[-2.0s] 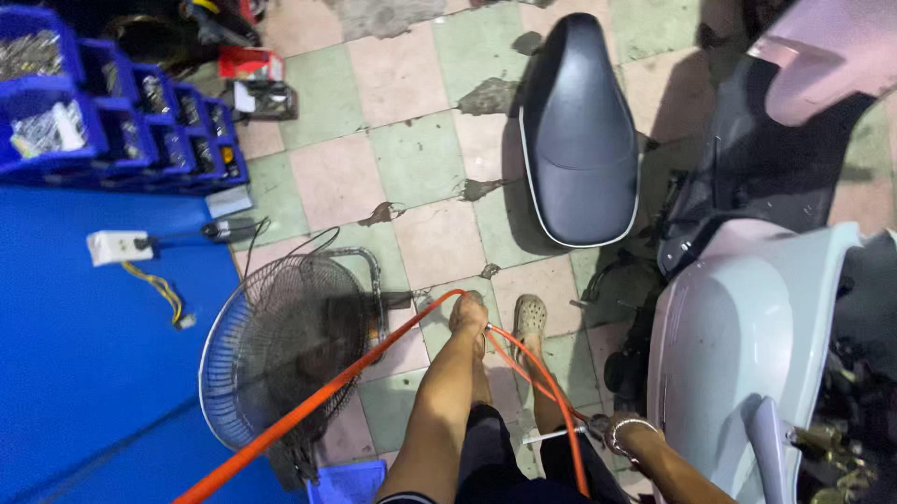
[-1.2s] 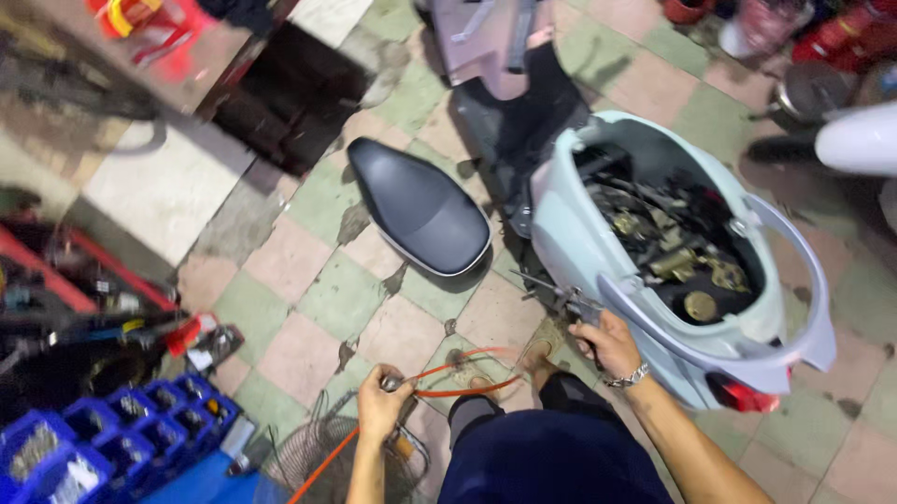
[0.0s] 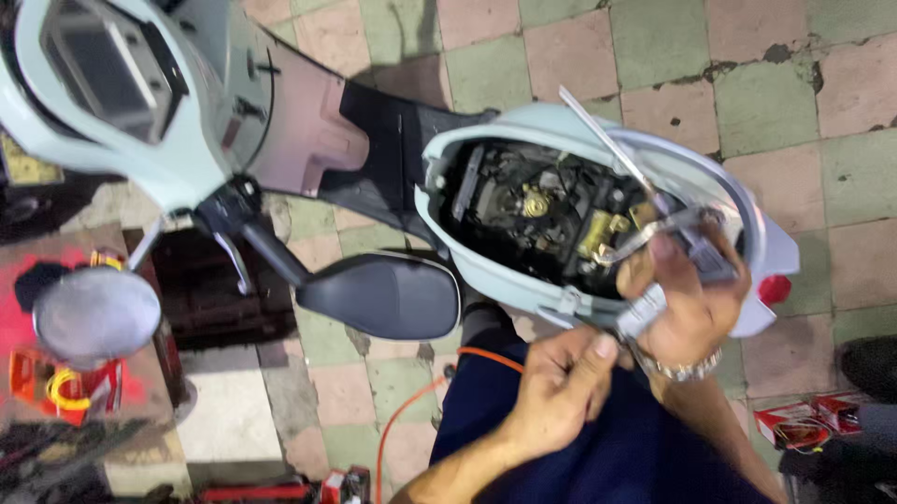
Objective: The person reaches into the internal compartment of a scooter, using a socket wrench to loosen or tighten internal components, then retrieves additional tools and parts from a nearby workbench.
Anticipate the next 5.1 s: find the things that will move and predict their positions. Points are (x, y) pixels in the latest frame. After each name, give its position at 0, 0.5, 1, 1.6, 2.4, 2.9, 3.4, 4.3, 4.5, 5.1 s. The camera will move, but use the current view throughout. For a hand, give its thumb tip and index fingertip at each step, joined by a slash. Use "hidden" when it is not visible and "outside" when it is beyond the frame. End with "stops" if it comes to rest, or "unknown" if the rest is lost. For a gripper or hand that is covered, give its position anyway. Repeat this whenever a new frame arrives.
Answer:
metal air blow gun: (673, 241) (671, 257) (625, 227) (607, 240) (609, 236) (493, 238) (360, 255) (365, 166) stops
orange air hose: (413, 399) (316, 309) (387, 294) (391, 297) (395, 299) (367, 308) (375, 391) (394, 270) (380, 383) (380, 383)
left hand: (612, 345)/(619, 360) (512, 201)/(522, 208) (548, 200)/(550, 198) (558, 215)/(560, 209) (535, 203)/(535, 199) (476, 281)/(478, 266) (362, 285)/(355, 290) (418, 237)/(421, 240) (432, 298)/(435, 295) (432, 417)/(437, 412)
right hand: (698, 247)/(695, 229) (651, 253)/(650, 253) (594, 215)/(604, 202) (583, 221)/(590, 240) (581, 211)/(576, 236) (491, 186)/(467, 203) (456, 261)/(472, 236) (449, 248)/(470, 245) (451, 261)/(472, 252) (460, 251)/(482, 240)

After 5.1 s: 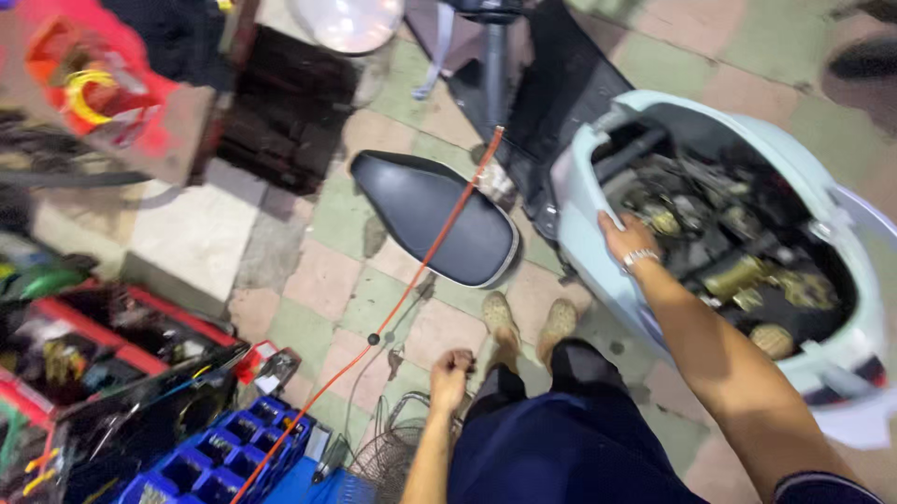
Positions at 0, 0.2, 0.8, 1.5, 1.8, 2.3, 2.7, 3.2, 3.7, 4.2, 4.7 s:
scooter handlebar with display: (484, 14) (484, 14) (484, 14) (484, 14) outside outside stops
left hand: (464, 358)/(469, 356) (514, 300)/(514, 300) (664, 215)/(660, 207) (600, 99)/(583, 75) (465, 15)/outside outside outside (619, 124)/(614, 113) (648, 218)/(646, 210) stops
right hand: (601, 220)/(620, 225) (673, 211)/(669, 218) (658, 247)/(661, 249) (647, 223)/(648, 227) (651, 230)/(655, 225) (654, 215)/(654, 217) (651, 226)/(651, 223) (660, 226)/(665, 225) (647, 249)/(654, 236) (641, 231)/(648, 232) (638, 229)/(646, 229)

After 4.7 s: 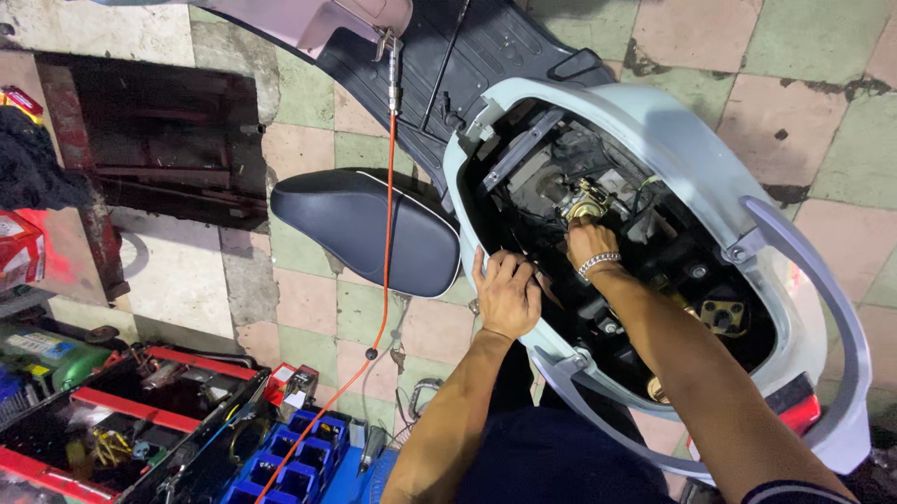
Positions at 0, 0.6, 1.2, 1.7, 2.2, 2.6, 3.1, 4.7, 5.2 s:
left hand: (534, 279)/(533, 267) (532, 281)/(531, 266) (530, 282)/(529, 268) (522, 226)/(515, 200) unknown
right hand: (565, 234)/(576, 230) (591, 181)/(597, 185) (593, 177)/(599, 185) (595, 179)/(599, 188) (591, 180)/(595, 186) (587, 176)/(594, 182) (587, 174)/(592, 184) (602, 179)/(607, 183) (603, 222)/(609, 215)

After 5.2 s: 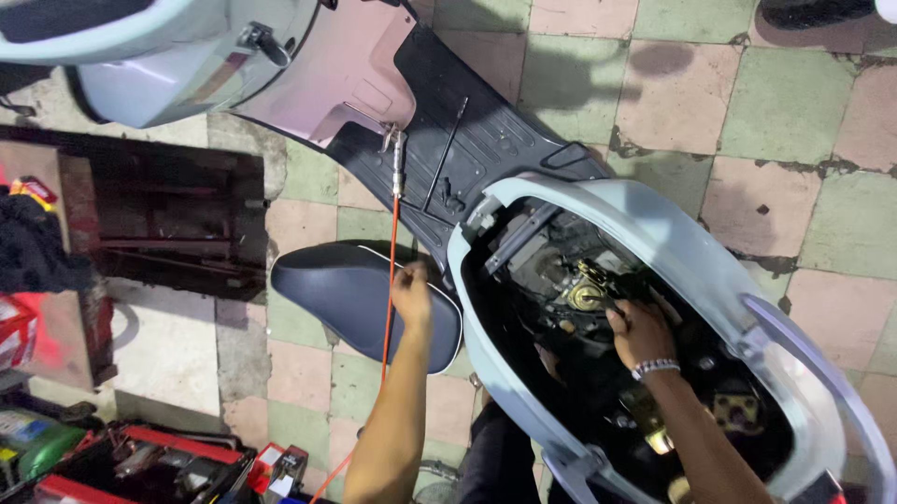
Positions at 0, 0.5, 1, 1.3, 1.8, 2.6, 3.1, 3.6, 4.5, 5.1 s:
small black spark plug cap: (450, 195) (451, 186) (563, 275) (589, 300) (598, 314) (585, 325) (592, 329) (589, 327) (592, 322) (595, 331)
left hand: (420, 264)/(422, 265) (457, 190)/(440, 188) (553, 289)/(539, 265) (582, 300)/(579, 296) (589, 309)/(582, 297) (561, 329)/(570, 304) (575, 340)/(572, 307) (568, 333)/(567, 310) (575, 322)/(566, 295) (578, 332)/(569, 300)
right hand: (609, 311)/(614, 303) (599, 299)/(605, 297) (608, 293)/(605, 295) (618, 294)/(607, 306) (613, 296)/(606, 305) (581, 312)/(581, 308) (584, 313)/(586, 313) stops

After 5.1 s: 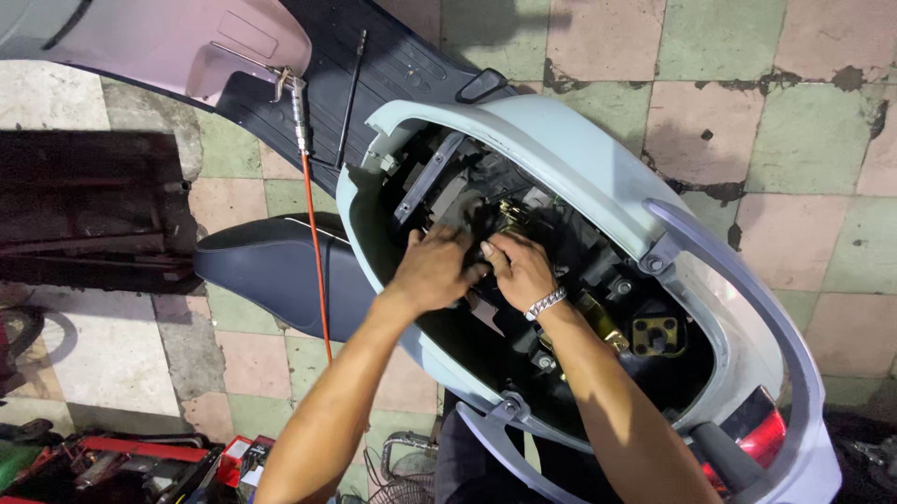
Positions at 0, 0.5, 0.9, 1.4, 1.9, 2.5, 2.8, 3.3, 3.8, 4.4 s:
small black spark plug cap: (474, 258) (473, 259) (475, 258) (471, 263) (469, 262) (476, 254) (470, 263) (460, 281) (470, 267) hidden
left hand: (479, 267)/(465, 232) (471, 274)/(465, 255) (475, 258)/(466, 234) (475, 275)/(468, 242) (473, 271)/(465, 243) (473, 267)/(470, 245) (473, 271)/(468, 248) (475, 273)/(468, 262) (466, 273)/(464, 257) (472, 269)/(468, 268)

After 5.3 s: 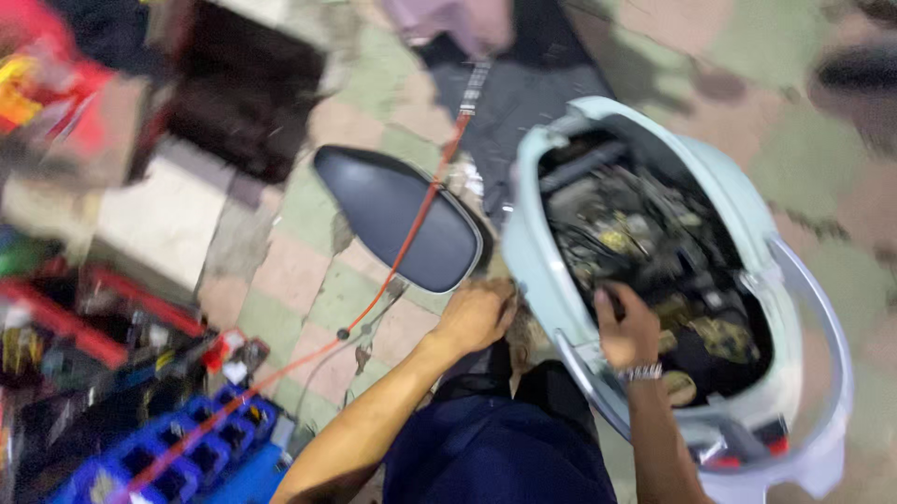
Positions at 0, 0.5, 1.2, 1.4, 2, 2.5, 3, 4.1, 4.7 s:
left hand: (516, 312)/(516, 293) (369, 457)/(361, 426) (34, 402)/(41, 387) outside outside outside outside outside outside
right hand: (600, 297)/(606, 288) (437, 401)/(440, 384) (34, 355)/(52, 337) outside outside outside outside outside outside

